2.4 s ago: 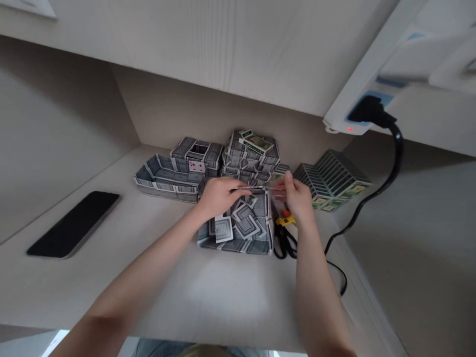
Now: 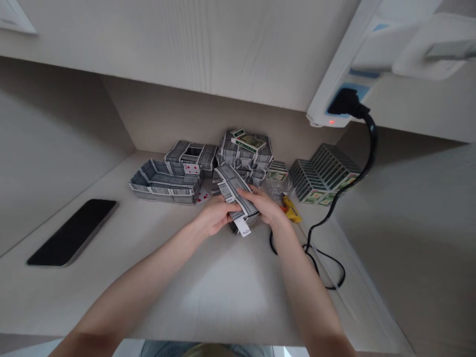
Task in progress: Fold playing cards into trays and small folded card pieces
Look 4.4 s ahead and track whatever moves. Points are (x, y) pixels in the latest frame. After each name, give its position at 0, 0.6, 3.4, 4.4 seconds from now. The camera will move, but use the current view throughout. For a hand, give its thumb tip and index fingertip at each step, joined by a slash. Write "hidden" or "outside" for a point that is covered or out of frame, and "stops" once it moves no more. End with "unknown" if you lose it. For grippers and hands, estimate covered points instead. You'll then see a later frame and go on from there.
playing-card tray: (237, 198) (236, 198) (239, 220) (233, 229)
left hand: (245, 209)/(246, 198) (243, 207)/(244, 197) (232, 195)/(238, 191) (235, 204)/(243, 202)

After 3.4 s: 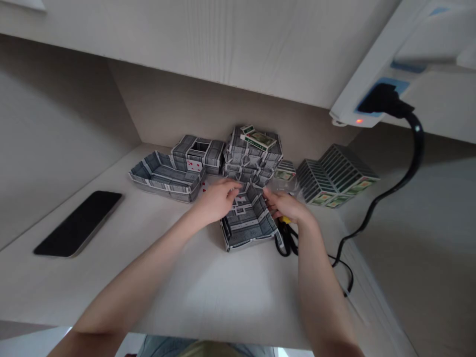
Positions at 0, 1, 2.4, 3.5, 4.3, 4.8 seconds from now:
playing-card tray: (248, 219) (239, 227) (229, 235) (226, 236) (226, 237) (229, 239)
small folded card piece: hidden hidden (216, 236) (249, 189) (239, 198) (235, 200)
left hand: (241, 193)/(246, 189) (243, 203)/(251, 200) (228, 204)/(231, 204) (227, 193)/(231, 180) (232, 189)/(236, 192) (230, 192)/(232, 195)

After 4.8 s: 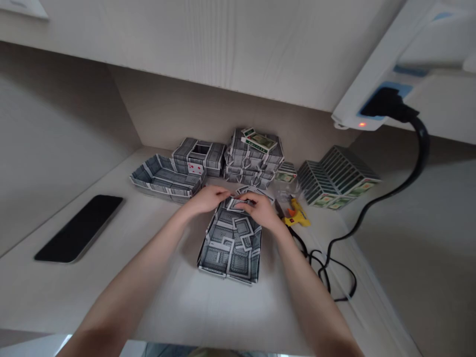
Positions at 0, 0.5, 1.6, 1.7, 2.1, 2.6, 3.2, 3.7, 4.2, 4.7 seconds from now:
playing-card tray: (231, 243) (233, 247) (235, 255) (235, 255) (234, 255) (233, 259) (233, 262) (239, 257) (241, 256) (247, 255)
left hand: (231, 195)/(234, 198) (228, 198)/(230, 203) (223, 213)/(232, 203) (222, 213)/(228, 208) (223, 210)/(225, 210) (229, 213)/(230, 208) (233, 216)/(227, 212) (233, 213)/(230, 208) (232, 211)/(230, 208) (244, 209)/(241, 207)
right hand: (237, 205)/(238, 204) (244, 198)/(239, 195) (239, 204)/(232, 201) (238, 205)/(232, 201) (235, 207)/(230, 200) (238, 206)/(230, 200) (238, 209)/(230, 205) (240, 208)/(233, 204) (246, 208)/(242, 208) (247, 208)/(245, 209)

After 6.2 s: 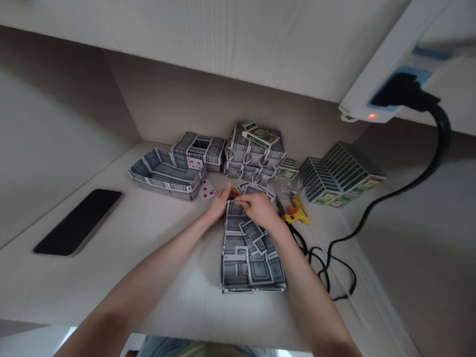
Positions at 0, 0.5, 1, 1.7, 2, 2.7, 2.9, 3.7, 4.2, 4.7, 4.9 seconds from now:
playing-card tray: (251, 250) (252, 251) (252, 250) (254, 252) (254, 252) (246, 253) (245, 252) (241, 249) stops
small folded card piece: (251, 230) (251, 230) (251, 230) (251, 230) (248, 228) (228, 231) (230, 226) (259, 199) (254, 201) (248, 201) (249, 201)
left hand: (231, 184)/(243, 195) (238, 197)/(245, 197) (228, 184)/(249, 199) (239, 205)/(247, 203) (239, 206)/(249, 203) (235, 206)/(243, 204) (231, 203)/(239, 202) stops
right hand: (239, 203)/(232, 203) (249, 203)/(246, 202) (250, 204)/(246, 207) (248, 204)/(250, 203) (249, 236)/(256, 227) (236, 231)/(233, 225) (235, 223)/(236, 223) (264, 199)/(258, 196) (256, 203)/(251, 201) stops

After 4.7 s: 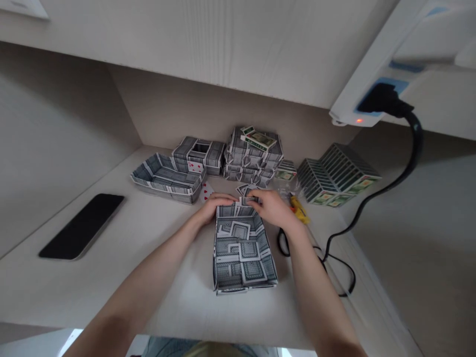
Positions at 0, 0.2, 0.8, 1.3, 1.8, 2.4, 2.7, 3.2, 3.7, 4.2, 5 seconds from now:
playing-card tray: (244, 249) (243, 249) (243, 249) (243, 248) (245, 249) (246, 251) (245, 249) (247, 249) (248, 248) (256, 239) (246, 234)
small folded card piece: (239, 230) (239, 230) (239, 230) (239, 230) (239, 230) (237, 231) (237, 234) (242, 247) (245, 235) (270, 201) (253, 198)
left hand: (231, 204)/(238, 201) (232, 204)/(239, 201) (233, 204)/(238, 201) (233, 204)/(239, 201) (233, 205)/(243, 203) (233, 205)/(242, 203) (233, 200)/(242, 203) (229, 190)/(241, 203) (229, 189)/(241, 202) (237, 197)/(241, 200) (214, 205)/(214, 200)
right hand: (251, 204)/(247, 202) (253, 204)/(248, 202) (249, 203)/(242, 204) (256, 204)/(250, 205) (254, 204)/(249, 206) (238, 233)/(233, 223) (238, 239)/(234, 224) (241, 252)/(236, 230) (245, 239)/(242, 237) (267, 205)/(266, 205) (255, 201)/(253, 185)

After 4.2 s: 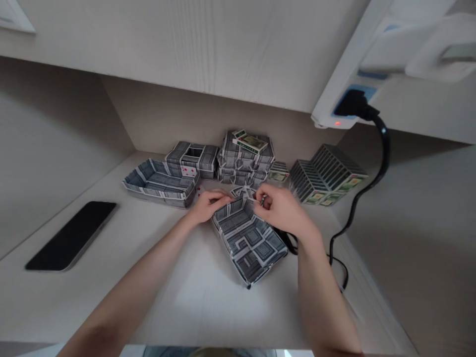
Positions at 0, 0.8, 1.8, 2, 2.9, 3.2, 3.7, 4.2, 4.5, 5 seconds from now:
playing-card tray: (249, 241) (239, 236) (238, 226) stops
small folded card piece: (261, 202) (245, 200) (240, 195) (240, 194) (232, 195) (228, 197) (224, 199) (222, 199) stops
left hand: (230, 200)/(235, 203) (208, 209)/(208, 204) (213, 205)/(217, 198) (213, 201)/(216, 199) (212, 201)/(217, 199) (213, 201)/(218, 199) (213, 202)/(218, 198) (211, 202)/(218, 199) (211, 202)/(218, 204) (211, 202)/(216, 199)
right hand: (259, 206)/(258, 206) (247, 203)/(245, 187) (239, 198)/(248, 190) (242, 192)/(249, 188) (240, 192)/(242, 192) (236, 195)/(238, 195) (233, 200)/(231, 198) (228, 199)/(224, 196) stops

